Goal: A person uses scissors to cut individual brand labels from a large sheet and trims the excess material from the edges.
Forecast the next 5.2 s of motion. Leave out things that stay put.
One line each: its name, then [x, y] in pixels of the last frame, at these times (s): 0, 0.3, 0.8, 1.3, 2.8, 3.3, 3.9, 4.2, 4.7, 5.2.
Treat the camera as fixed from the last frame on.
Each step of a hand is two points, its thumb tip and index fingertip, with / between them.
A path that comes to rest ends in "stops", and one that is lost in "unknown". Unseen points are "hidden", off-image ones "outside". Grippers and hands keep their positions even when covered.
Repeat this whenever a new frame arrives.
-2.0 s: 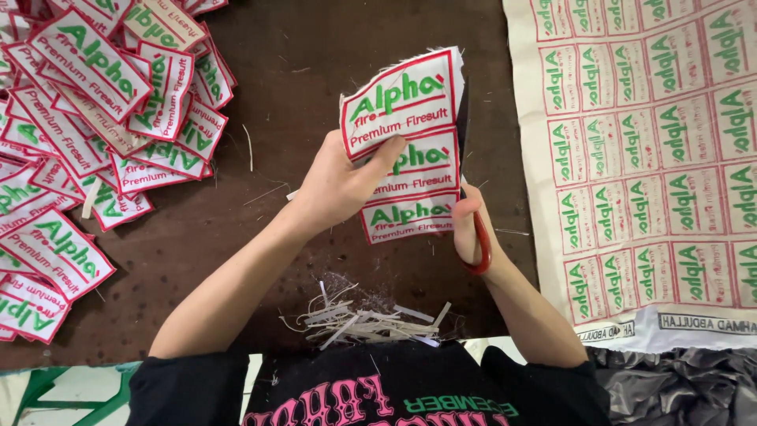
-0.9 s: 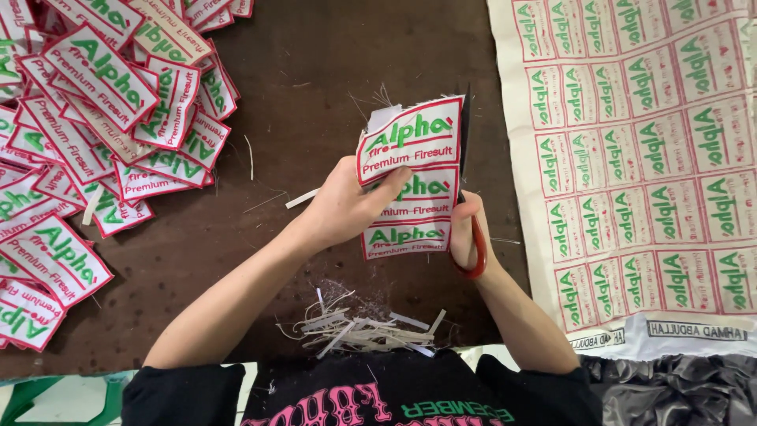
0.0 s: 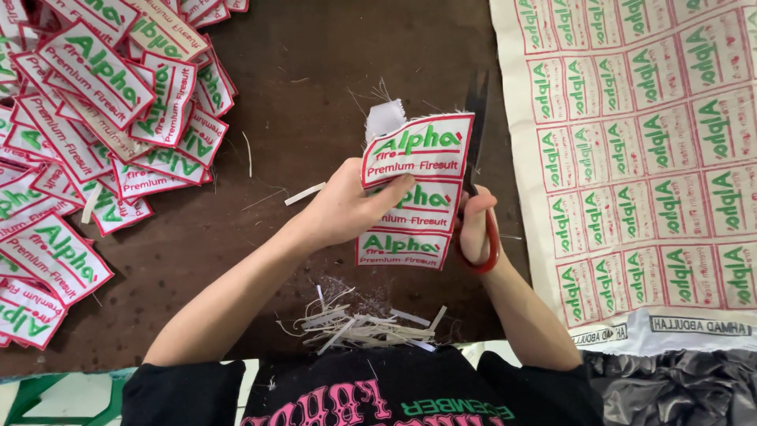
red-handled scissors: [470, 183] [479, 171] [462, 123] [463, 122] [567, 144] [567, 143] [548, 150] [517, 179] [426, 207] [421, 205]
Alpha embroidered label: [402, 250] [387, 226] [324, 217] [332, 231] [442, 210] [423, 182] [387, 145] [335, 108] [311, 90] [324, 100]
Alpha embroidered label: [410, 205] [381, 170] [315, 145] [363, 179] [470, 170] [467, 148] [448, 127] [400, 75] [360, 77] [377, 79]
Alpha embroidered label: [418, 149] [369, 102] [301, 61] [388, 117] [497, 121] [510, 105] [505, 107] [454, 40] [425, 48] [396, 55]
white fabric offcut: [384, 118] [443, 162] [404, 152] [334, 98] hidden hidden hidden hidden hidden hidden
left hand: [414, 170]/[418, 184] [379, 142]/[392, 139] [299, 122]/[321, 100] [366, 166]/[360, 179] [388, 86]/[378, 78] [403, 177]/[396, 169] [411, 149]/[417, 148] [360, 113]/[380, 110] [355, 113]/[359, 104] [367, 124]/[368, 114]
right hand: [495, 200]/[451, 224] [497, 186]/[446, 207] [465, 131]/[420, 163] [431, 141]/[410, 155] [530, 157]/[510, 123] [524, 149]/[505, 110] [496, 154]/[483, 144] [524, 199]/[465, 188] [447, 247]/[411, 246] [435, 236]/[402, 227]

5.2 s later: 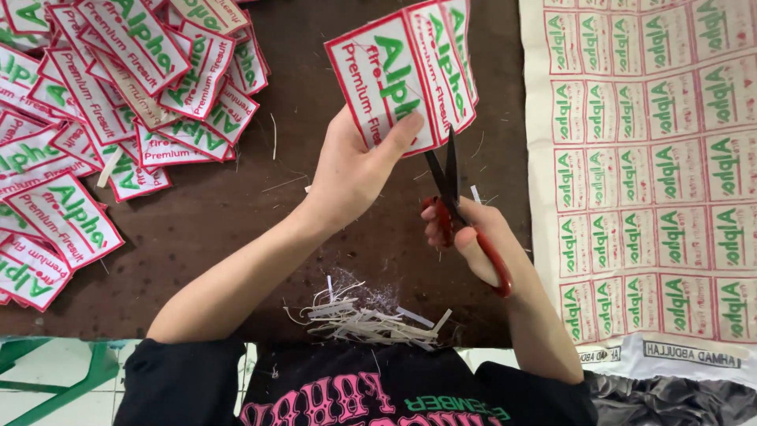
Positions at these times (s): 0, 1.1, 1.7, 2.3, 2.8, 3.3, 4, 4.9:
Alpha embroidered label: [382, 86] [397, 109] [396, 112] [389, 121] [392, 130] [401, 144] [412, 157] [422, 172]
Alpha embroidered label: [439, 71] [452, 93] [453, 97] [457, 94] [453, 105] [463, 119] [477, 133] [491, 151]
Alpha embroidered label: [462, 50] [473, 71] [475, 74] [495, 60] [482, 72] [498, 90] [524, 102] [547, 122]
left hand: [422, 115]/[424, 105] [435, 133]/[429, 118] [434, 134]/[430, 120] [427, 123]/[425, 108] [435, 130]/[437, 121] [437, 141]/[439, 130] [449, 157]/[448, 150] [444, 156]/[431, 159]
right hand: [468, 235]/[426, 225] [472, 240]/[429, 233] [470, 243]/[431, 235] [468, 248]/[438, 244] [467, 251]/[434, 242] [464, 257]/[433, 247] [465, 256]/[433, 243] [466, 256]/[442, 249]

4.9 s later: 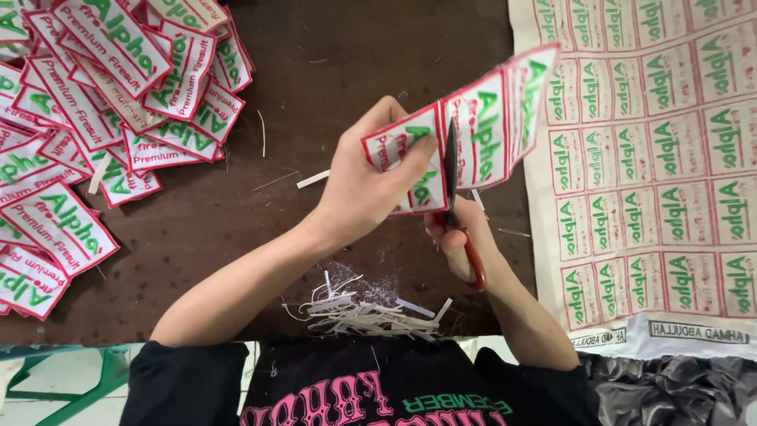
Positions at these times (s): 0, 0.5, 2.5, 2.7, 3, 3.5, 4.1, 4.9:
red-handled scissors: [451, 201] [447, 199] [421, 190] [424, 193] [417, 201] [436, 193] stops
Alpha embroidered label: [408, 160] [405, 164] hidden hidden [140, 33] stops
Alpha embroidered label: [477, 134] [476, 139] hidden [251, 25] [334, 57] [362, 75] [375, 95] [375, 94]
Alpha embroidered label: [531, 101] [530, 110] hidden [330, 21] [415, 44] [433, 46] [451, 73] [453, 74]
right hand: [457, 243]/[436, 238] [455, 235]/[433, 236] [434, 216]/[425, 231] [443, 219]/[418, 235] [438, 233]/[410, 239] [455, 226]/[417, 232] [452, 233]/[416, 227] [453, 236]/[422, 231]

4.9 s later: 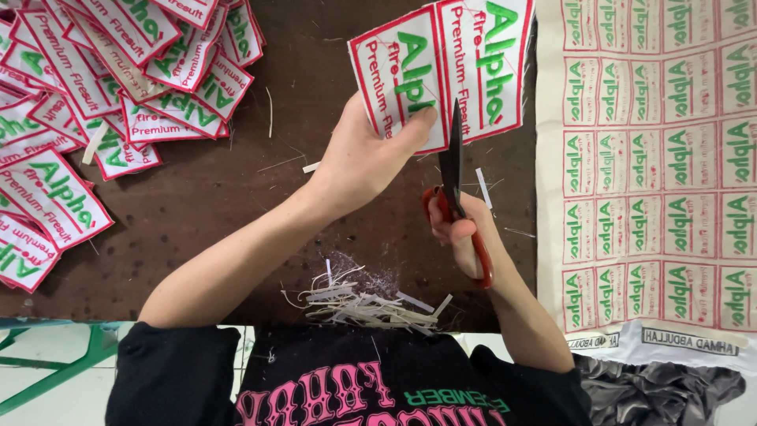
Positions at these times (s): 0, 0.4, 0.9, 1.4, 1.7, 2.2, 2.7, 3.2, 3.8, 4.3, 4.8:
red-handled scissors: [452, 189] [451, 188] [454, 187] [456, 187] [456, 186] [460, 190] [462, 187] [465, 193] [463, 195] [466, 198] [468, 193]
Alpha embroidered label: [400, 80] [398, 82] [407, 91] [419, 110] [420, 108] [428, 127] [427, 137] [434, 152] [431, 148] [436, 158] [443, 173]
Alpha embroidered label: [485, 65] [486, 65] [494, 73] [509, 97] [513, 100] [515, 117] [513, 125] [519, 143] [514, 137] [517, 154] [510, 171]
left hand: [430, 116]/[439, 91] [433, 117]/[441, 94] [442, 122]/[451, 104] [453, 141]/[461, 125] [449, 126]/[453, 114] [460, 139]/[461, 134] [455, 133]/[446, 128] [457, 147]/[446, 145] [454, 142]/[441, 140] [458, 153]/[447, 151] [464, 172]/[459, 164]
right hand: [468, 235]/[432, 227] [460, 234]/[434, 228] [461, 230]/[435, 227] [465, 231]/[439, 225] [462, 226]/[436, 223] [466, 229]/[437, 227] [456, 225]/[437, 228] [473, 231]/[435, 227] [470, 232]/[439, 227] [474, 231]/[444, 235] [492, 197]/[442, 224]

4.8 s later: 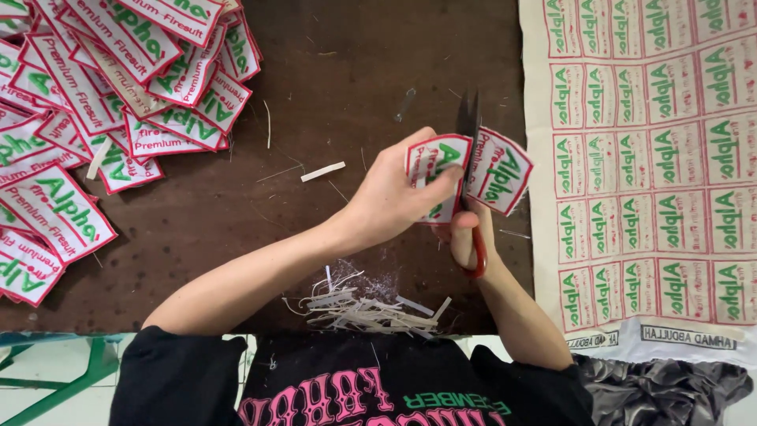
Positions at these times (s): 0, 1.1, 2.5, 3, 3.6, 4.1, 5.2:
red-handled scissors: [462, 195] [551, 154] [447, 180] [448, 180] [448, 180] [448, 180] [451, 186]
Alpha embroidered label: [436, 176] [457, 201] [408, 81] [410, 82] [413, 86] [411, 86] [417, 113]
Alpha embroidered label: [499, 172] [358, 78] stops
left hand: [456, 174]/[452, 167] [428, 218]/[440, 204] [429, 126]/[430, 139] [431, 128]/[434, 135] [432, 134]/[432, 141] [434, 134]/[436, 139] [440, 145]/[447, 144]
right hand: [485, 198]/[438, 227] [492, 165]/[491, 171] [461, 216]/[427, 218] [461, 218]/[428, 220] [461, 224]/[426, 214] [461, 220]/[434, 223] [455, 224]/[433, 223]

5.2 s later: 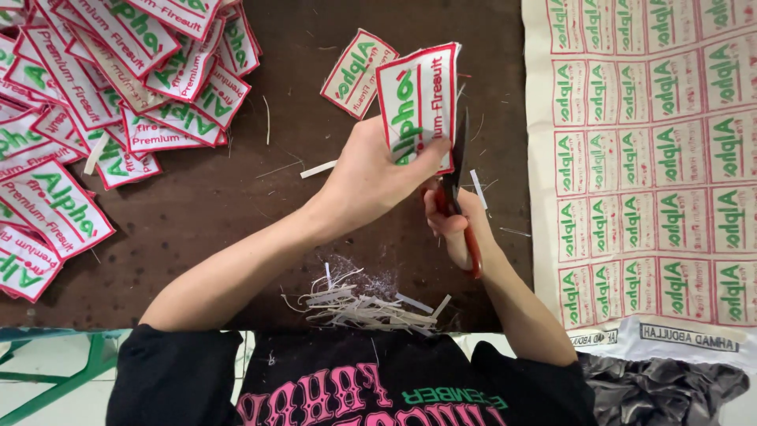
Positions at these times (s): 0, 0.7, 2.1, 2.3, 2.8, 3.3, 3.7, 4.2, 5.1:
red-handled scissors: [452, 183] [448, 185] [457, 190] [456, 191] [456, 195] [460, 195] [458, 198] [457, 202] [456, 207]
Alpha embroidered label: [419, 109] [416, 105] [429, 126] [430, 126] [428, 139] [431, 148] [425, 151] [424, 167] [422, 169]
left hand: [442, 143]/[448, 141] [440, 138]/[442, 143] [450, 155]/[445, 165] [453, 155]/[442, 162] [449, 157]/[450, 153] [457, 170]/[457, 166] [447, 147]/[445, 136] [448, 157]/[448, 150] [442, 146]/[439, 143]
right hand: [456, 223]/[433, 221] [465, 232]/[422, 214] [469, 235]/[433, 219] [466, 234]/[433, 221] [464, 232]/[431, 223] [466, 229]/[432, 231] [463, 231]/[436, 231] [459, 234]/[438, 239] [461, 241]/[438, 237]

